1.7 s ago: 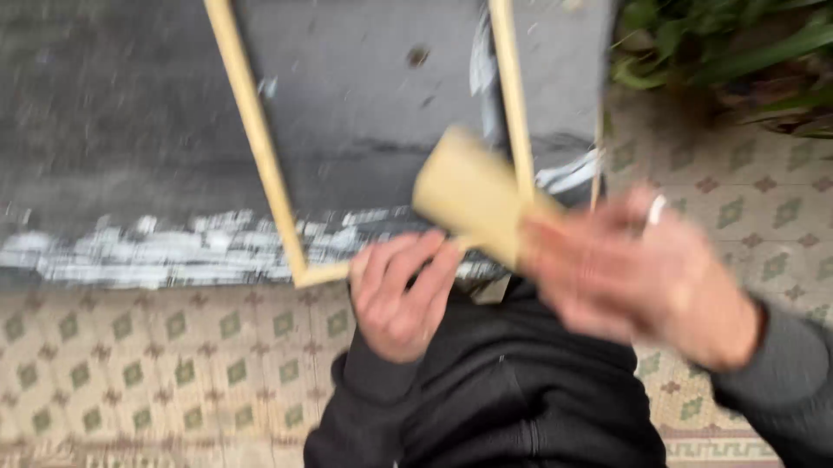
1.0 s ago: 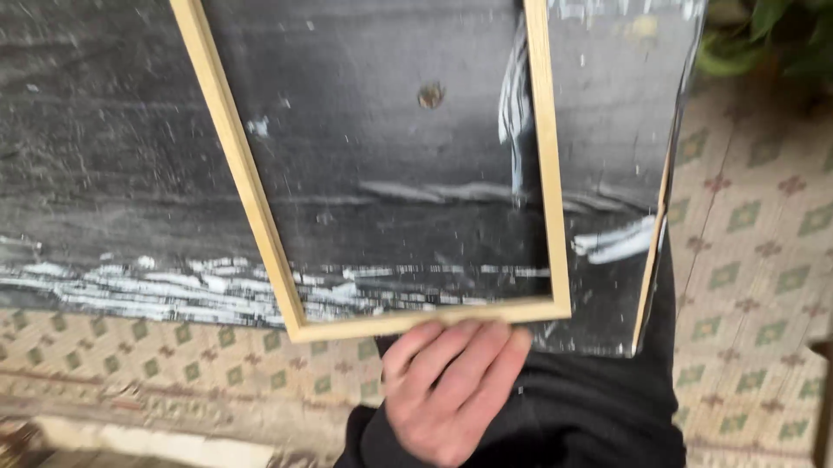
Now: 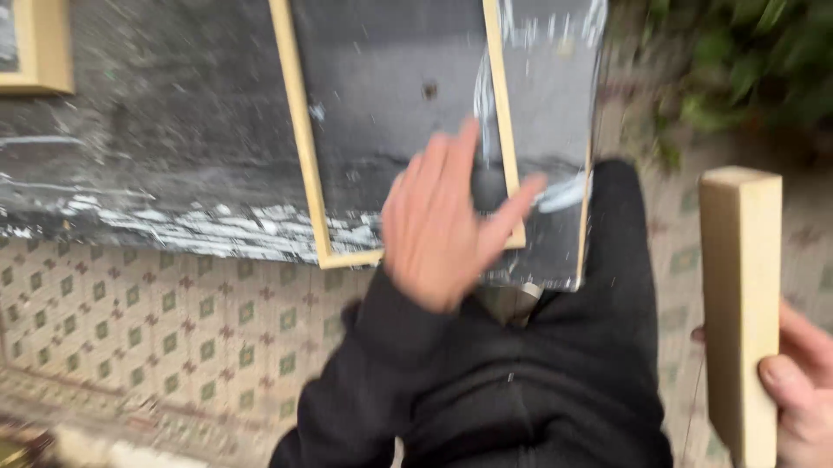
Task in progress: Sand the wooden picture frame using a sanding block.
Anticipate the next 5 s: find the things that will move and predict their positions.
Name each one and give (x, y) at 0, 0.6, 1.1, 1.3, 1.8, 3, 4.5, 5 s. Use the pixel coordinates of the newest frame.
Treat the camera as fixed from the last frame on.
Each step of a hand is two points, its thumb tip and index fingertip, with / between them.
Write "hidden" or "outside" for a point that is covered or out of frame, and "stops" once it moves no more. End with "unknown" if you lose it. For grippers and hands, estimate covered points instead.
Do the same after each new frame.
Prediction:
thin wooden picture frame: (397, 94) (400, 132) (383, 137) (394, 125) (412, 153) (408, 156) (403, 152) (411, 162)
long beige sanding block: (742, 322) (780, 305) (715, 300) (725, 283) (610, 135) (602, 265) (597, 169) (598, 149)
left hand: (536, 183)/(475, 136) (414, 259)/(425, 221) (495, 260)/(533, 228) (511, 259)/(528, 233) (477, 76)/outside (480, 58)/outside (477, 86)/(493, 8) (478, 104)/(502, 36)
right hand: (763, 365)/(731, 307) (824, 368)/(779, 314) (753, 341)/(709, 302) (740, 327)/(720, 263) (581, 175)/(575, 104) (582, 258)/(571, 197) (579, 229)/(575, 157) (580, 182)/(572, 122)

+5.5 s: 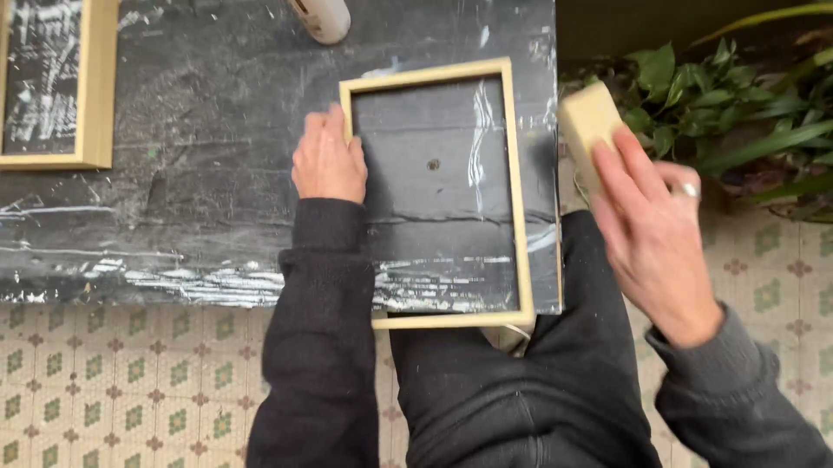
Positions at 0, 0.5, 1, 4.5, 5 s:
thin wooden picture frame: (436, 195) (434, 177) (433, 181) (422, 174) (425, 173)
long beige sanding block: (614, 166) (539, 254) (505, 127) (521, 273) (496, 136)
left hand: (355, 139)/(334, 103) (447, 96)/(450, 47) (441, 101)/(454, 62) (428, 89)/(440, 49) (439, 97)/(452, 57)
right hand: (597, 200)/(598, 149) (522, 274)/(509, 222) (499, 187)/(492, 143) (503, 286)/(489, 240) (497, 188)/(485, 147)

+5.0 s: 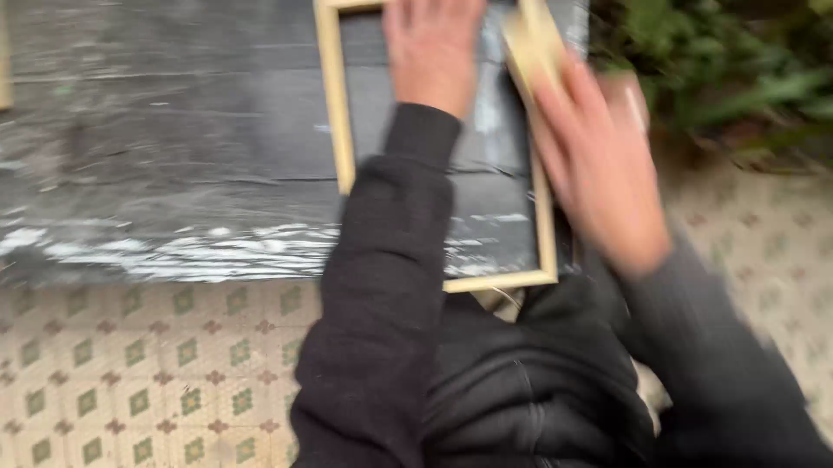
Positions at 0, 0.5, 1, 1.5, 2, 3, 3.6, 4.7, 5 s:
thin wooden picture frame: (440, 134) (457, 139) (474, 143) (440, 136) (404, 135) (401, 132) (408, 139) (400, 136) (400, 132)
long beige sanding block: (560, 91) (579, 34) (711, 237) (631, 113) (572, 88) (573, 84) (583, 161) (570, 94) (572, 140)
right hand: (552, 156)/(547, 104) (563, 89)/(556, 31) (699, 245)/(717, 201) (605, 156)/(612, 95) (568, 169)/(560, 109) (573, 167)/(566, 113) (571, 217)/(558, 160) (562, 157)/(554, 102) (572, 204)/(557, 147)

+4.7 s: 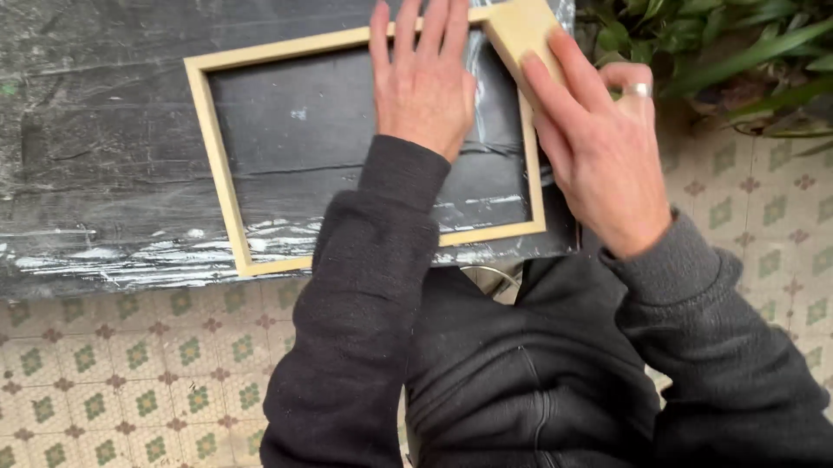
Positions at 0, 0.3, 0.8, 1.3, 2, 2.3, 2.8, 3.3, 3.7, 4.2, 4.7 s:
thin wooden picture frame: (371, 140) (373, 140) (380, 150) (381, 160) (426, 132) (428, 127) (434, 131) (437, 131) (454, 123) stops
long beige sanding block: (557, 81) (562, 135) (573, 137) (590, 251) (666, 101) (605, 88) (583, 127) (566, 112) (528, 92) (524, 98) (524, 98)
left hand: (470, 78)/outside (472, 85)/outside (465, 84)/outside (457, 88)/outside (317, 44)/(290, 3) (424, 24)/outside (432, 30)/outside (417, 29)/outside (431, 28)/outside (618, 110)/(550, 15) (510, 185)/(483, 76)
right hand: (551, 151)/(539, 92) (563, 204)/(544, 143) (560, 173)/(548, 107) (573, 252)/(560, 196) (661, 140)/(677, 73) (598, 135)/(601, 67) (567, 163)/(565, 101) (529, 146)/(518, 78) (518, 134)/(493, 78) (814, 155)/(627, 115) (789, 321)/(701, 168)

